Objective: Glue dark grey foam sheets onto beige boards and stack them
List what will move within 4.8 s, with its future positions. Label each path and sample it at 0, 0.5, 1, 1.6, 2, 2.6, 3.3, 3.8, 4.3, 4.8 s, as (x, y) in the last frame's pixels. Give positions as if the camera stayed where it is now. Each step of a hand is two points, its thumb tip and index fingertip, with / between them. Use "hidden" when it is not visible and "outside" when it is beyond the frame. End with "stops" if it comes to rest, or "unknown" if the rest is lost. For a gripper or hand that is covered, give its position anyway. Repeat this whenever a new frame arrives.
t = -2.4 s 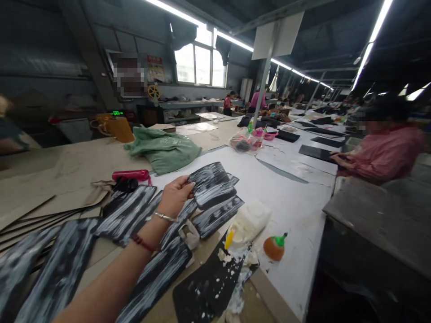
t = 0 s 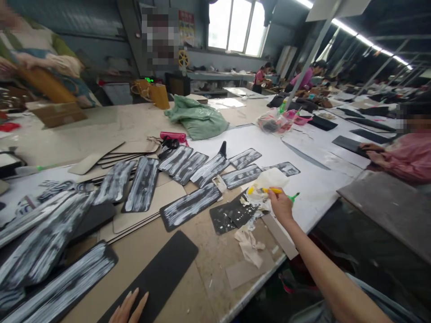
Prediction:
yellow-handled glue brush: (268, 190) (231, 220) (167, 272) (132, 283) (138, 287) (170, 273) outside outside outside (136, 318)

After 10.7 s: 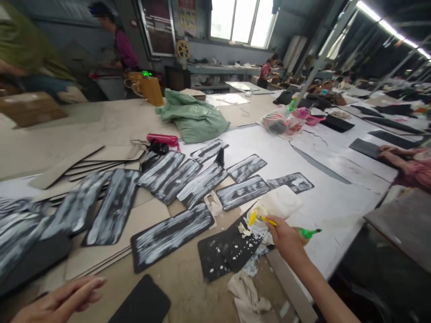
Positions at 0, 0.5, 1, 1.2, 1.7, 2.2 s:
yellow-handled glue brush: (264, 219) (232, 253) (175, 315) outside outside outside
dark grey foam sheet: (138, 307) outside outside stops

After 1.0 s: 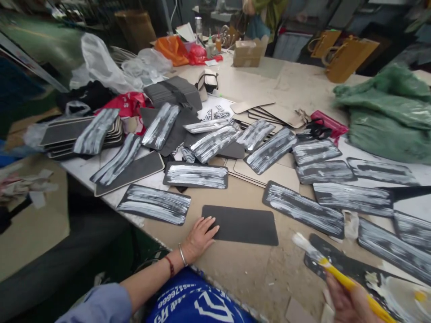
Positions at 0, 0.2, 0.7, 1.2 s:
yellow-handled glue brush: (335, 272) (251, 231) (247, 224) (266, 241)
left hand: (212, 239)/(218, 229) (203, 237)/(209, 231) (198, 235)/(204, 231) (196, 228)/(204, 224)
right hand: (328, 269)/(323, 265) (259, 233)/(258, 232) (251, 224)/(252, 224) (259, 245)/(261, 241)

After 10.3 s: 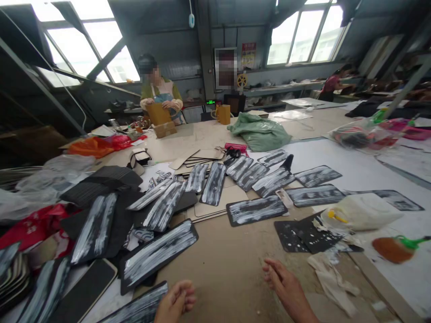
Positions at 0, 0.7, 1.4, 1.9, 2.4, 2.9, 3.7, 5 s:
stack of beige boards: (217, 199) (217, 199) (217, 199) (213, 203) (209, 206) (210, 206) (217, 201) (245, 253)
left hand: (191, 283)/(189, 286) (223, 225)/(222, 224) (218, 216)/(218, 217) (211, 210)/(210, 212) (207, 209)/(203, 209) (207, 209)/(204, 210) (213, 203)/(209, 203) (193, 256)/(205, 254)
right hand: (268, 269)/(263, 263) (258, 206)/(256, 205) (249, 193)/(248, 196) (234, 188)/(233, 194) (230, 188)/(229, 192) (230, 179)/(227, 178) unknown

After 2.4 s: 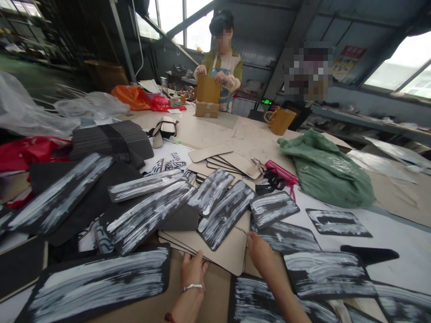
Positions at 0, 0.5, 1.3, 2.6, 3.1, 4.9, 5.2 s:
stack of beige boards: (207, 242) (208, 244) (221, 243) outside outside outside outside
left hand: (202, 250)/(197, 245) (202, 251)/(197, 248) (214, 248)/(209, 241) outside outside outside outside
right hand: (250, 237)/(245, 239) (257, 222)/(252, 215) unknown

